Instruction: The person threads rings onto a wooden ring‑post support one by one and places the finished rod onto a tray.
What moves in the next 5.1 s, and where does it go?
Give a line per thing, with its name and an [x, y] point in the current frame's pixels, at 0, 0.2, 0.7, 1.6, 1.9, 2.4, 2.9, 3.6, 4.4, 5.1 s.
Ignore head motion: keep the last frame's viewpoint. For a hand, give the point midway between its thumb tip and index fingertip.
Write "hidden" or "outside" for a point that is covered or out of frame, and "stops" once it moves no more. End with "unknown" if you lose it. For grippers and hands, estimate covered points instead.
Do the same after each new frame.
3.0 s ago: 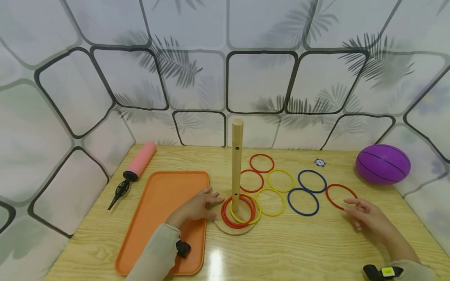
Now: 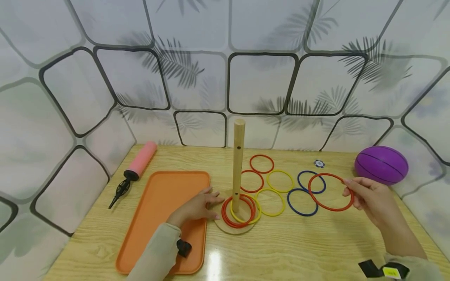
red plastic ring: [331, 192] [326, 189] [316, 173] [287, 138] [273, 129] [250, 123] [244, 132] [251, 164] [247, 198] [245, 210]
right hand: [345, 183] [339, 178] [326, 163] [298, 125] [284, 115] [261, 109] [254, 120] [259, 153] [253, 188] [254, 202]

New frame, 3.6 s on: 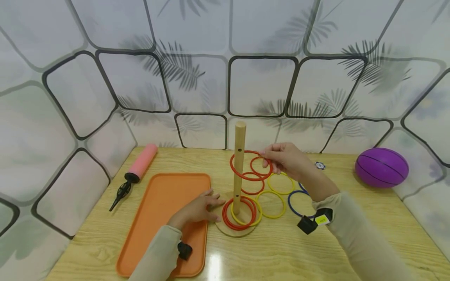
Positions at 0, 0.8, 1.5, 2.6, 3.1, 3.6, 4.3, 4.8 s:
red plastic ring: [252, 165] [247, 200] [246, 212] stops
blue plastic ring: [303, 205] [303, 205] [303, 205] [303, 205] [303, 205] [303, 205] [308, 215] [309, 215]
right hand: [259, 155] [254, 190] [255, 203] [299, 203] [314, 204] stops

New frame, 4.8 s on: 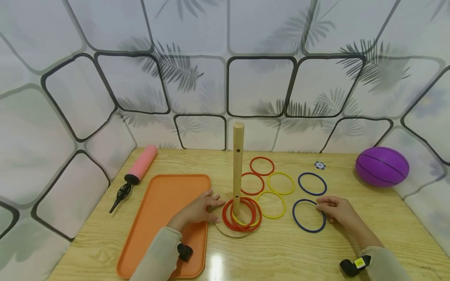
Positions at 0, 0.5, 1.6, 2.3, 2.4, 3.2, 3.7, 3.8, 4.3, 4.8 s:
blue plastic ring: [309, 215] [310, 215] [301, 183] [298, 152] [296, 144] [249, 136] [243, 157] [242, 162] [243, 192] [246, 210]
right hand: [315, 202] [315, 200] [312, 169] [311, 136] [310, 127] [264, 120] [256, 143] [256, 148] [254, 178] [255, 197]

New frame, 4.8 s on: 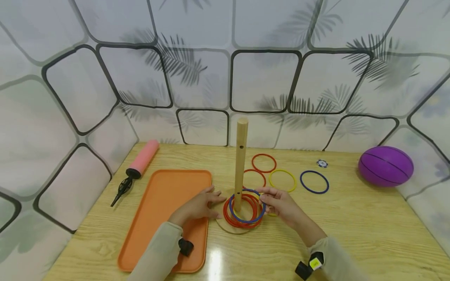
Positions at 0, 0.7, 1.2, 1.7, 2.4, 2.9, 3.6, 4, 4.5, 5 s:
blue plastic ring: [314, 182] [314, 182] [314, 182] [314, 182] [314, 182] [315, 184] [322, 181] [323, 188] [322, 189] [320, 171]
right hand: [257, 194] [259, 200] [283, 197] [312, 193] [315, 190] [311, 195] [325, 188] [330, 181] [331, 179] [328, 161]

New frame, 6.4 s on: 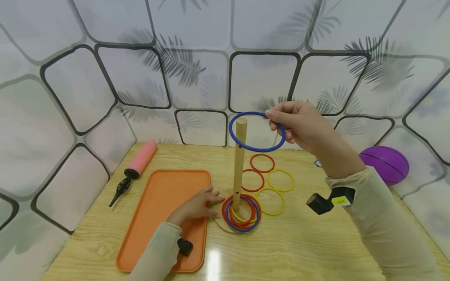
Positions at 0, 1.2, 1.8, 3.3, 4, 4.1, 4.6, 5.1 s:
blue plastic ring: [257, 131] [243, 184] [244, 206] stops
right hand: [267, 118] [250, 169] [251, 192] [284, 195] [290, 185] [288, 186] stops

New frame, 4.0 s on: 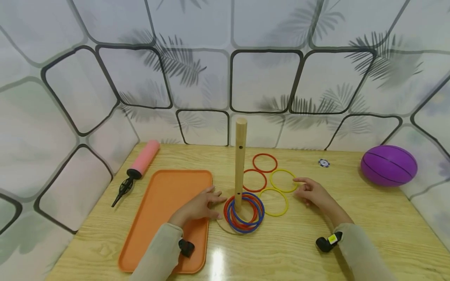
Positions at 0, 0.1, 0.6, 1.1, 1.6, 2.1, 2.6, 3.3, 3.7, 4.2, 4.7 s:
yellow plastic ring: [284, 181] [284, 181] [284, 181] [291, 182] [301, 183] [305, 190] [300, 169] [286, 131] [257, 128] [243, 151] [241, 174]
right hand: [293, 185] [291, 186] [290, 190] [292, 189] [308, 179] [311, 174] [311, 153] [301, 118] [274, 113] [258, 135] [254, 159]

